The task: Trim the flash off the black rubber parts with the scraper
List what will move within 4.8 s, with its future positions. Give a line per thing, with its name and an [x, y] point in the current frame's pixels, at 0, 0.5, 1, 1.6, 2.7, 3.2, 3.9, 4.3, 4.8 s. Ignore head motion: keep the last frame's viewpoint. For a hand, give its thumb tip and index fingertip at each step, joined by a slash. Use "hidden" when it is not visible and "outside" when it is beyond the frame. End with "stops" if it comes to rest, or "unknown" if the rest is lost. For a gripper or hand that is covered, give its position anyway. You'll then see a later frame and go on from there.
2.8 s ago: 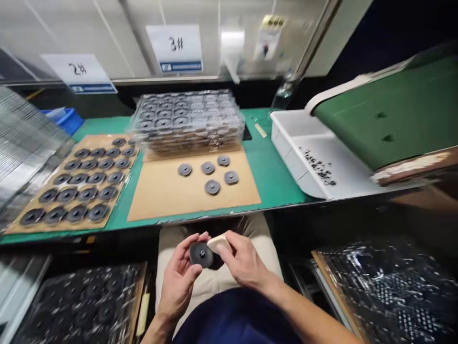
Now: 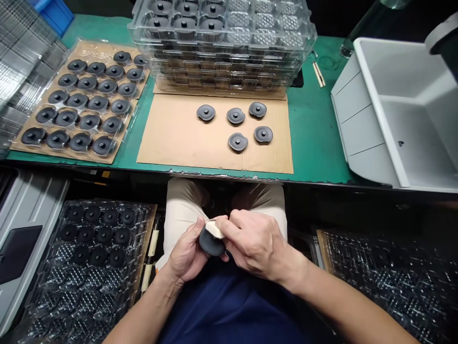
cream scraper: [214, 229] [226, 226] [212, 235] [222, 221] [201, 226] [208, 220] [211, 227] stops
black oval rubber part: [210, 242] [207, 226] [215, 247] [206, 228] [203, 237] [192, 220] [197, 223] [202, 236] [201, 217]
left hand: [205, 215]/[225, 222] [197, 210]/[214, 209] [210, 218]/[224, 231] [196, 212]/[211, 210] [193, 214]/[210, 213] [182, 226]/[185, 204] [184, 224]/[192, 205] [190, 220]/[207, 217] [195, 226]/[193, 203]
right hand: [228, 233]/[223, 227] [232, 229]/[234, 235] [224, 231]/[218, 228] [227, 224]/[231, 227] [212, 228]/[211, 226] [213, 230]/[220, 238] [218, 234]/[225, 242] [213, 235]/[218, 234] [211, 227]/[219, 235]

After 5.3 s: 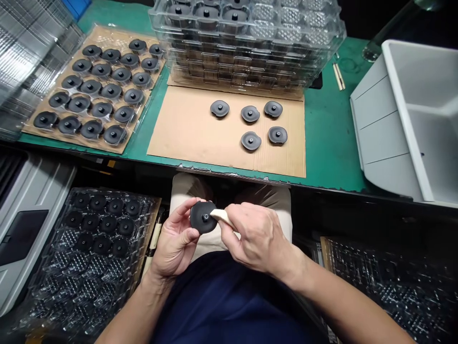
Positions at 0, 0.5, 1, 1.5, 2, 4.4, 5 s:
cream scraper: [221, 216] [279, 152] [310, 142] [306, 142] [304, 142] hidden [296, 146]
black oval rubber part: [204, 217] [214, 220] [223, 215] [229, 211] [220, 211] [107, 34] [116, 29]
left hand: [199, 228]/[194, 201] [215, 224]/[216, 198] [234, 217]/[226, 196] [211, 192]/[232, 189] [211, 218]/[216, 209] [99, 28]/[94, 22] [95, 7]/outside
right hand: [227, 222]/[234, 232] [275, 159]/[279, 168] [306, 143]/[312, 154] [304, 143]/[311, 155] [302, 145]/[309, 156] unknown

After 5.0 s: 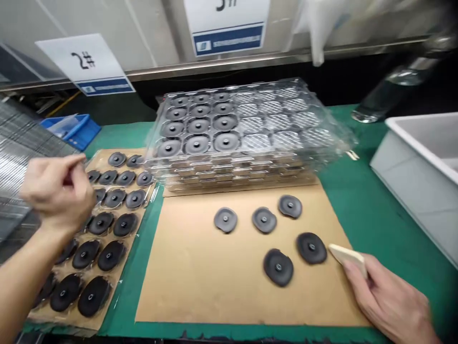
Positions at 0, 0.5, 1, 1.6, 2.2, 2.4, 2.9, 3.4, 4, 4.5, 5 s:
cream scraper: [348, 258] [348, 257] outside outside hidden hidden hidden hidden hidden hidden outside
black oval rubber part: [225, 220] [234, 215] outside outside outside outside outside outside outside outside outside
left hand: [91, 169]/[89, 160] [234, 237]/[251, 221] outside/[265, 340] unknown
right hand: [344, 263]/[348, 265] [352, 264]/[353, 270] outside outside unknown

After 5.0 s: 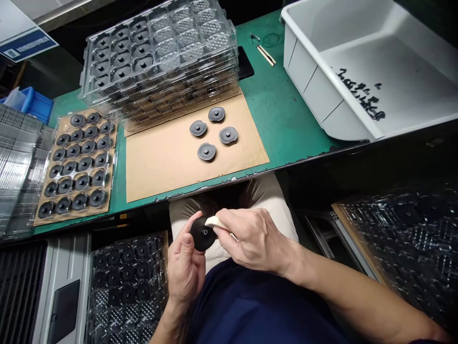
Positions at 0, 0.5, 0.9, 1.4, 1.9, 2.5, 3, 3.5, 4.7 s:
cream scraper: [215, 223] [213, 233] [214, 222] [211, 240] [209, 226] [208, 221] [192, 241] [196, 227] [195, 231]
black oval rubber part: [203, 233] [196, 229] [191, 232] [198, 235] [205, 239] [205, 238] [181, 231] [178, 236] [178, 233]
left hand: [186, 231]/[195, 216] [179, 230]/[187, 213] [173, 238]/[178, 217] [175, 228]/[193, 222] [189, 229]/[203, 219] [200, 246]/[199, 213] [176, 244]/[170, 215] [161, 243]/[171, 217] [173, 247]/[166, 221]
right hand: [219, 228]/[225, 234] [220, 236]/[227, 244] [220, 232]/[229, 238] [219, 245]/[226, 248] [219, 231]/[220, 230] [210, 225]/[217, 234] [199, 245]/[210, 255] [199, 237]/[213, 244] [198, 234]/[213, 243]

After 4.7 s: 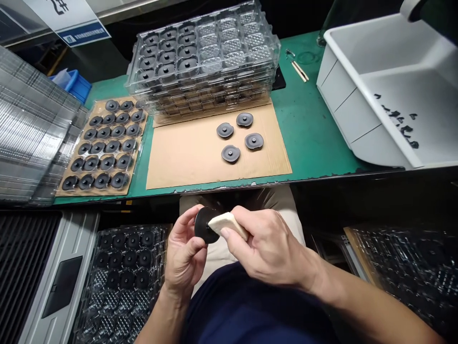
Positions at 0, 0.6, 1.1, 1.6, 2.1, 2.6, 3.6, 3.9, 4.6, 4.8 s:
cream scraper: [225, 225] [219, 231] [224, 222] [227, 214] [227, 221] [254, 163] [253, 152] stops
black oval rubber part: [207, 225] [199, 226] [202, 229] [207, 228] [211, 230] [220, 232] [236, 216] [235, 223] [231, 227] [226, 228]
left hand: [203, 237]/[195, 211] [188, 233]/[186, 211] [184, 227]/[194, 210] [190, 224]/[201, 209] [196, 223]/[208, 211] [210, 223]/[217, 208] [239, 217]/[234, 200] [242, 223]/[234, 212] [242, 227]/[236, 208] [235, 217]/[233, 216]
right hand: [228, 229]/[244, 239] [225, 234]/[235, 242] [229, 228]/[243, 235] [231, 222]/[245, 229] [232, 226]/[245, 230] [253, 165]/[264, 174] [253, 154]/[257, 158] stops

